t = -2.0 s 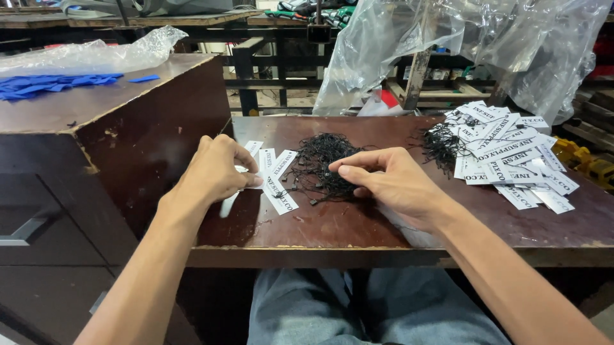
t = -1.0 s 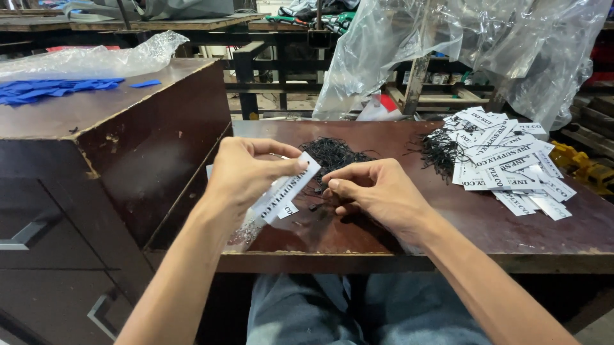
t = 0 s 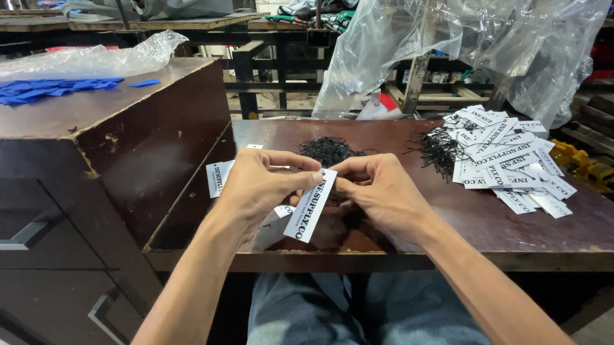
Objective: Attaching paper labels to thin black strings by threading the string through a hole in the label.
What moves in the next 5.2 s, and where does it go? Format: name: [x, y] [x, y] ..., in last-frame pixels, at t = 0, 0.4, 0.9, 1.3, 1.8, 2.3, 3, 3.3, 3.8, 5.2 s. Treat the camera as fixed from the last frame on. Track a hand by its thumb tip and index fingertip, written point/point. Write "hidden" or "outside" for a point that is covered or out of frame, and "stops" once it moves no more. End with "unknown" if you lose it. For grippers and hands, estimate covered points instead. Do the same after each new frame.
white printed paper label: [310, 205] [309, 211] [311, 209] [312, 207] [317, 209] [304, 196] [307, 163] [319, 159] [337, 154] [512, 141]
thin black string: hidden hidden hidden hidden hidden [314, 176] [272, 154] [270, 148] [271, 145] hidden
left hand: [316, 185]/[322, 166] [319, 189]/[322, 173] [321, 183]/[322, 168] [323, 179]/[322, 167] [327, 183]/[322, 172] [303, 171]/[299, 164] [271, 156]/[266, 153] [247, 151]/[243, 149] [228, 152]/[221, 148] [283, 190]/[281, 189]
right hand: [312, 183]/[309, 181] [318, 190]/[315, 188] [317, 186]/[314, 187] [328, 173]/[321, 180] [319, 179]/[313, 185] [323, 179]/[320, 178] [334, 171]/[334, 163] [348, 166]/[346, 158] [365, 162]/[364, 155] [542, 172]/[522, 156]

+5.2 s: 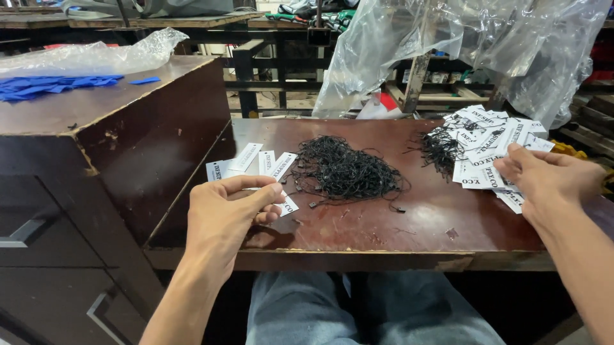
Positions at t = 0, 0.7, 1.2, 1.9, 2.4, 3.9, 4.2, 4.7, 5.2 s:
thin black string: hidden hidden hidden hidden hidden hidden hidden [334, 126] [321, 126]
left hand: [284, 190]/[282, 188] [286, 187]/[292, 184] [310, 173]/[319, 169] [328, 140]/[328, 128] [288, 119]/[286, 114] [285, 113]/[282, 111] [301, 140]/[295, 134] [337, 140]/[327, 122] [314, 115]/[322, 105]
right hand: [543, 173]/[522, 157] [358, 160]/[359, 155] [350, 152]/[349, 150] [335, 123]/[330, 126] [342, 178]/[335, 170] [316, 146]/[310, 143] [330, 129]/[324, 125] [335, 136]/[331, 129] [342, 165]/[339, 158]

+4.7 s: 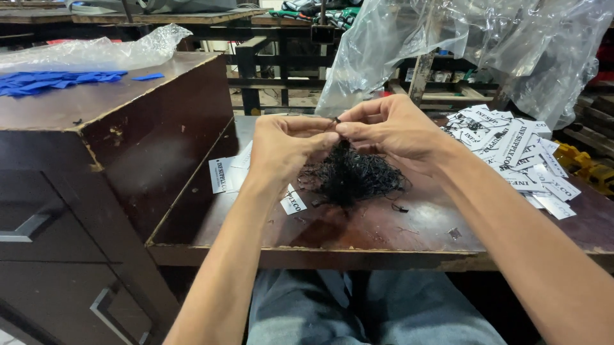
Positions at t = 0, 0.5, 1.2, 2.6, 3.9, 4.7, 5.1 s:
thin black string: [337, 125] [324, 125] [287, 173] [282, 144] [316, 196] [330, 199] [327, 201]
tangled pile of black strings: [352, 172] [344, 173] [333, 164] stops
left hand: [339, 139]/[330, 121] [317, 113]/[325, 104] [303, 153]/[305, 150] [272, 137]/[274, 135] [325, 203]/[326, 189] [290, 158]/[283, 152] [284, 158]/[264, 137]
right hand: [337, 134]/[334, 128] [344, 164]/[342, 157] [363, 153]/[362, 147] [344, 157]/[343, 149] [323, 146]/[314, 153] [342, 134]/[341, 137] [332, 149]/[334, 151]

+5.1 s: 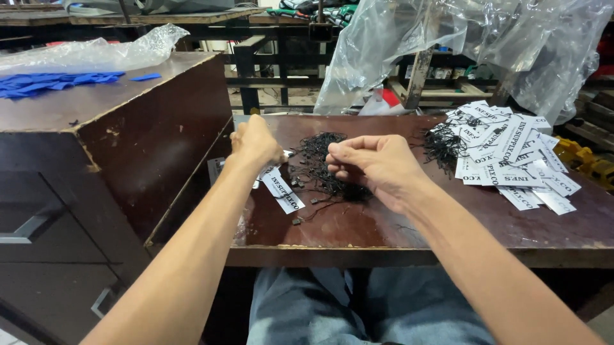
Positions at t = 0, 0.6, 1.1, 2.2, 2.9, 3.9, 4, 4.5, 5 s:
white printed paper label: [282, 192] [282, 192] [282, 192] [282, 192] [271, 191] [263, 192] [263, 192] [261, 189] [264, 151]
white printed paper label: [281, 157] [256, 156] hidden [266, 165] [254, 167] stops
thin black string: [326, 198] [329, 205] [326, 205] [326, 206] [325, 207] [299, 214] stops
left hand: [283, 157]/[263, 136] [265, 165]/[257, 154] [269, 166]/[253, 149] [274, 158]/[273, 156] [266, 193]/[265, 185] [252, 194]/[235, 173] [251, 194]/[244, 178] [248, 185]/[252, 175] [258, 167]/[255, 161]
right hand: [330, 147]/[333, 149] [346, 163]/[344, 161] [333, 161]/[330, 158] [329, 175]/[327, 172] [330, 176]/[327, 174] [282, 193]/[280, 195] [281, 191]/[279, 191] [285, 190]/[287, 187] [289, 171]/[290, 172]

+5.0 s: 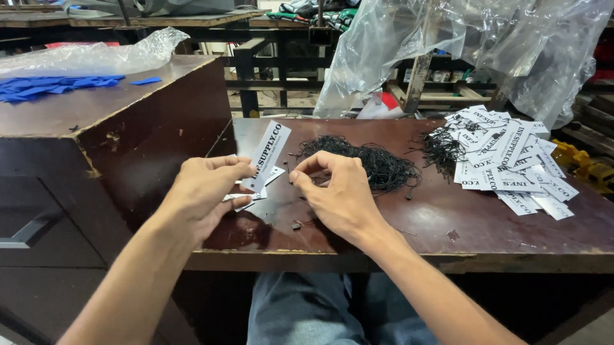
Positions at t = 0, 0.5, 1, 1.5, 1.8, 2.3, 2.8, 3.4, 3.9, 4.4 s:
white printed paper label: [267, 157] [284, 150] [276, 142] [283, 156] [284, 156] [283, 152] [286, 149] [324, 169] [331, 177] [349, 162]
thin black string: [303, 217] [313, 216] [311, 217] [313, 214] [312, 215] [313, 214] [312, 210] [312, 212] [290, 178] [290, 155]
left hand: [260, 171]/[256, 165] [284, 172]/[270, 158] [285, 170]/[277, 161] [297, 177]/[268, 161] [298, 174]/[291, 167] [298, 182]/[298, 173] [295, 186]/[302, 177] [305, 193]/[305, 191] [272, 161]/[278, 157] [262, 143]/[266, 137]
right hand: [291, 176]/[291, 177] [301, 177]/[296, 177] [302, 178]/[298, 181] [300, 181]/[296, 184] [298, 178]/[293, 182] [296, 178]/[295, 185] [306, 177]/[297, 181] [327, 165]/[324, 168] [340, 177]/[338, 179] [358, 163]/[365, 164]

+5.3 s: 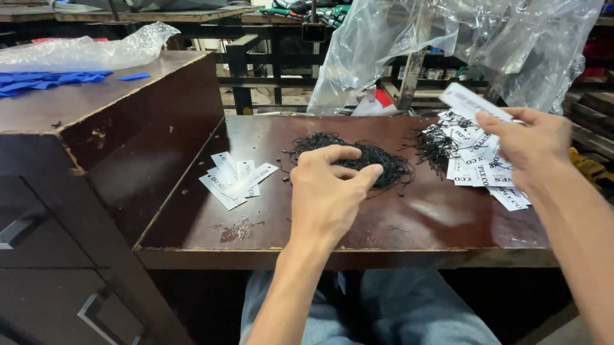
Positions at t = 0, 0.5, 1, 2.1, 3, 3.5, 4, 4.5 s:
tangled pile of black strings: [360, 161] [360, 161] [326, 164] [301, 174] [308, 181] [310, 183] [306, 175] [311, 174]
thin black string: hidden hidden hidden hidden hidden [323, 148] [329, 152] [347, 150]
left hand: [378, 168]/[365, 157] [279, 175]/[284, 175] [234, 192]/[232, 187] [240, 196]/[235, 184] [315, 156]/[315, 133] [316, 158]/[321, 137] [284, 142]/[292, 126] [276, 157]/[287, 146]
right hand: [479, 122]/[498, 113] [497, 134]/[531, 127] [341, 157]/[347, 152] [309, 169]/[314, 166] [308, 139]/[309, 146] [303, 136]/[310, 134] [326, 152]/[330, 138] [346, 140]/[345, 128]

